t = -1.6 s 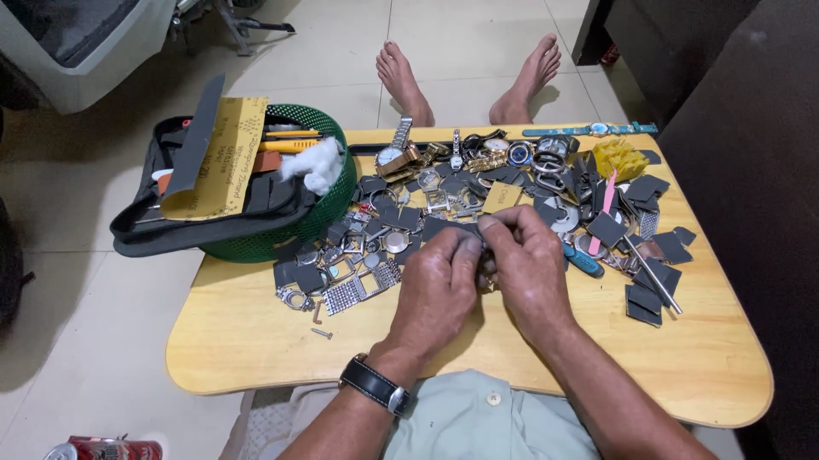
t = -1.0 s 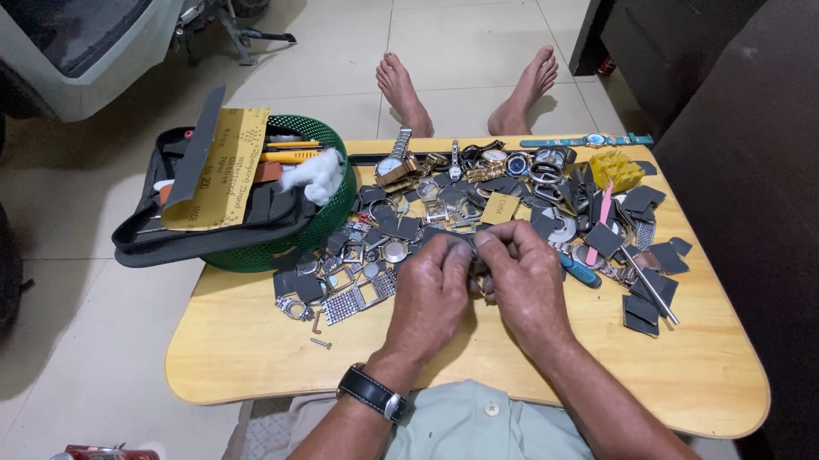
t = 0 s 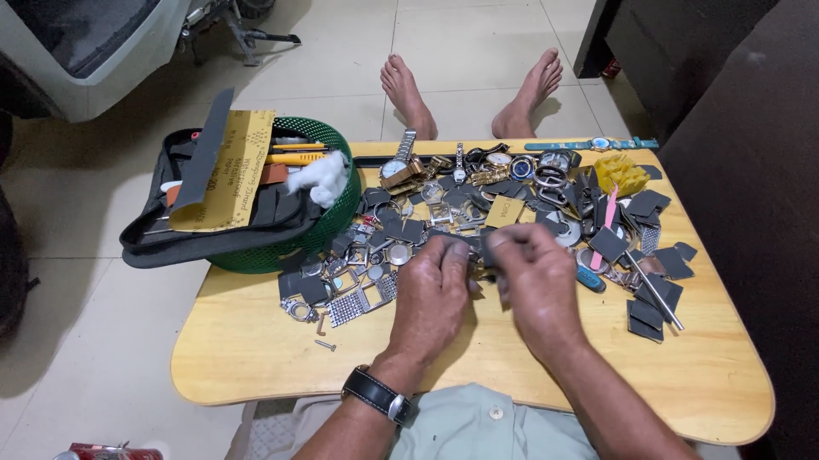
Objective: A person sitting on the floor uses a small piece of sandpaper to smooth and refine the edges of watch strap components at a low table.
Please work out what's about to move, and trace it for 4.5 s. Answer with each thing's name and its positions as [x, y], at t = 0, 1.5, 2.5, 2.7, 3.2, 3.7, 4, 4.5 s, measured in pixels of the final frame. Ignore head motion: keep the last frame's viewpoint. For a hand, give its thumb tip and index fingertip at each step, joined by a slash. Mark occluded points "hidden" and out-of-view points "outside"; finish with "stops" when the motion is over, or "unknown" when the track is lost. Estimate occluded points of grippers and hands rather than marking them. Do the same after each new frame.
right hand: [499, 238]/[495, 235] [490, 246]/[484, 240] [487, 239]/[483, 237] stops

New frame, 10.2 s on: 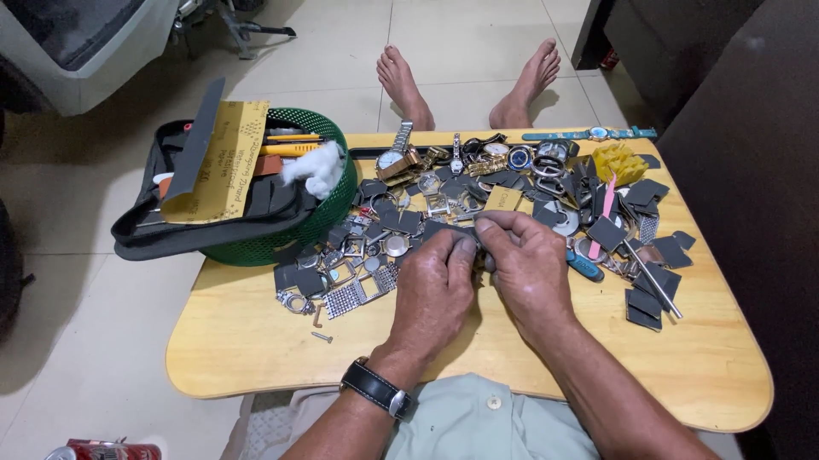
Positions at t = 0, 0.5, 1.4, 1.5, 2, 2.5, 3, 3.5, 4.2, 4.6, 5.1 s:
left hand: [466, 244]/[479, 252] [460, 239]/[477, 247] [457, 239]/[475, 245] [459, 241]/[476, 247] [461, 239]/[476, 251] [451, 236]/[469, 243] [450, 238]/[468, 244] [452, 238]/[467, 245] [454, 235]/[472, 245] [467, 241]/[470, 255] [469, 245]/[469, 257]

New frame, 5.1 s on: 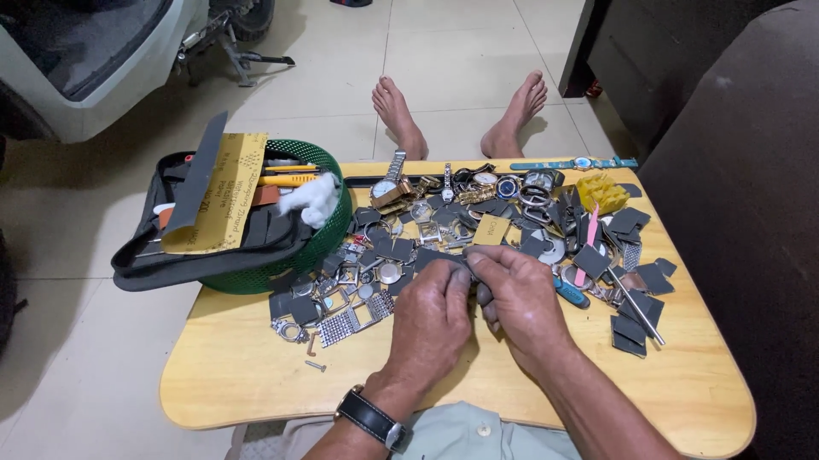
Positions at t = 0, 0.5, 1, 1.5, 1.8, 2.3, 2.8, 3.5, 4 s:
small dark grey sandpaper piece: [467, 267] [468, 271] [469, 272] [452, 273] [472, 270] [473, 274] [475, 271] [485, 263] [485, 264]
left hand: [464, 280]/[465, 291] [449, 273]/[464, 282] [448, 273]/[463, 281] [448, 271]/[462, 280] [448, 272]/[464, 281] [449, 273]/[465, 282] [454, 273]/[467, 281] stops
right hand: [474, 259]/[463, 257] [474, 264]/[467, 255] [480, 264]/[476, 253] [455, 271]/[459, 268] [485, 258]/[466, 272] [486, 269]/[481, 257] [489, 264]/[481, 247] [483, 269]/[483, 246] [484, 269]/[485, 245]

